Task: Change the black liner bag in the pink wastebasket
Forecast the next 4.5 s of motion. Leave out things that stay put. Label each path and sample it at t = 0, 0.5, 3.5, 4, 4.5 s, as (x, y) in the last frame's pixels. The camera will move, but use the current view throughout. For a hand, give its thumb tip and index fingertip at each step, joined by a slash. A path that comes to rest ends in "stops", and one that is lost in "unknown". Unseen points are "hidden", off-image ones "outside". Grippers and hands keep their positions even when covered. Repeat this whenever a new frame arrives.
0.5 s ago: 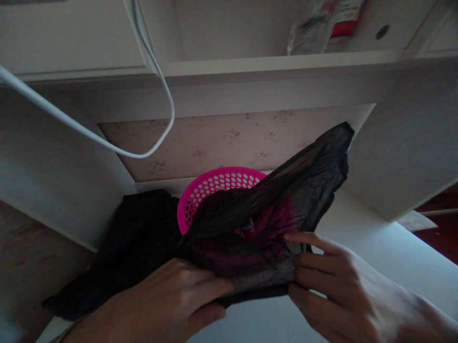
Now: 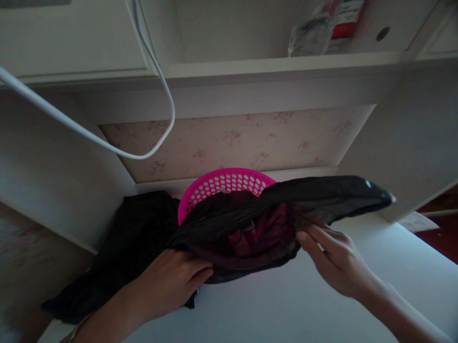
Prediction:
black liner bag: (247, 231) (239, 222) (235, 235) stops
left hand: (207, 274)/(214, 278) (178, 223)/(173, 227) unknown
right hand: (301, 234)/(303, 248) (284, 188)/(276, 189) (278, 249)/(271, 245) (274, 252)/(269, 251) (274, 250)/(267, 247)

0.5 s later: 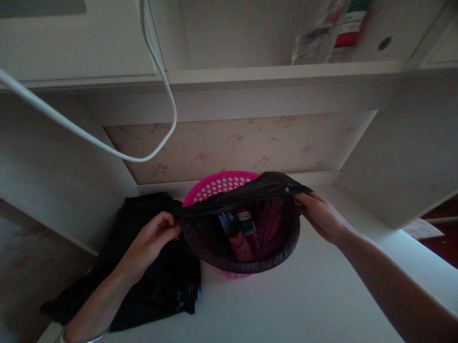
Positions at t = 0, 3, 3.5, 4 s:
black liner bag: (242, 226) (237, 239) stops
right hand: (287, 192)/(279, 193) (280, 255)/(273, 250) (277, 257)/(271, 256) (276, 255)/(269, 252)

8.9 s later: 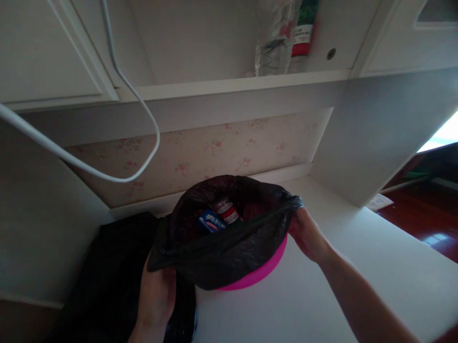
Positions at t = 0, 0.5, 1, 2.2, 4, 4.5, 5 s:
black liner bag: (226, 238) (224, 219) (224, 212) (227, 214) (235, 116) (226, 194) outside
pink plastic wastebasket: (235, 246) (235, 246) (235, 246) (235, 246) (230, 234) (218, 207) (223, 197)
right hand: (289, 200)/(268, 204) (268, 168)/(259, 176) (293, 161)/(285, 160) (275, 206)/(259, 179) (238, 59)/(245, 43) unknown

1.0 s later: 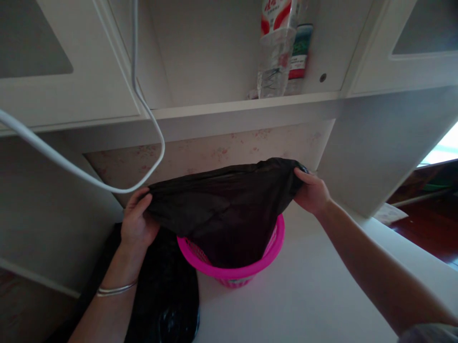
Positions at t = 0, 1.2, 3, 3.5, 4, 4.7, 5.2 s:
black liner bag: (228, 212) (230, 214) (239, 129) (230, 193) (211, 322) (213, 299) (245, 282)
pink plastic wastebasket: (232, 248) (232, 248) (232, 235) (222, 210) (227, 202) stops
left hand: (154, 191)/(146, 189) (187, 216)/(179, 199) (187, 218)/(195, 219) (196, 208)/(199, 206) outside/(189, 268) (159, 251)/(158, 240) (136, 262)/(138, 253)
right hand: (291, 168)/(284, 167) (273, 207)/(260, 183) (241, 90)/(247, 75) unknown

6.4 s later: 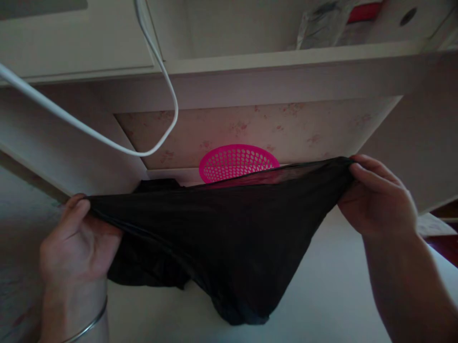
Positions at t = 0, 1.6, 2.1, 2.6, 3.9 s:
black liner bag: (240, 238) (225, 246) (227, 267) (225, 289) (231, 314)
left hand: (91, 197)/(83, 196) (108, 221)/(129, 207) (94, 254)/(134, 201) (182, 226)/(188, 224) (223, 257)/(226, 248)
right hand: (346, 166)/(353, 155) (327, 200)/(325, 188) (373, 242)/(344, 186) (276, 242)/(270, 243) (222, 260)/(216, 259)

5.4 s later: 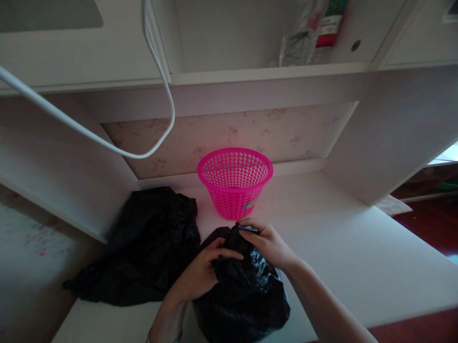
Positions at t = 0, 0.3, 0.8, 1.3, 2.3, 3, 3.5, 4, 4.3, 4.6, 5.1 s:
black liner bag: (243, 291) (242, 288) (247, 286) (250, 286) (248, 292) (246, 290) (249, 290) (250, 287) (248, 282) (247, 281) (245, 285)
left hand: (235, 272)/(245, 261) (241, 275)/(259, 276) (237, 257)/(244, 252) (246, 267)/(252, 260) (235, 252)/(232, 239) (233, 245)/(231, 237) (225, 243)/(227, 240) (234, 273)/(240, 273) (237, 291)/(241, 296) (231, 245)/(227, 239) (231, 252)/(232, 239)
right hand: (237, 233)/(234, 233) (233, 231)/(233, 230) (242, 221)/(238, 224) (245, 236)/(237, 227) (244, 245)/(240, 236) (247, 259)/(238, 262) (244, 256)/(244, 250) (247, 234)/(244, 234) (253, 226)/(250, 227) (253, 246)/(248, 245) (246, 266)/(236, 248)

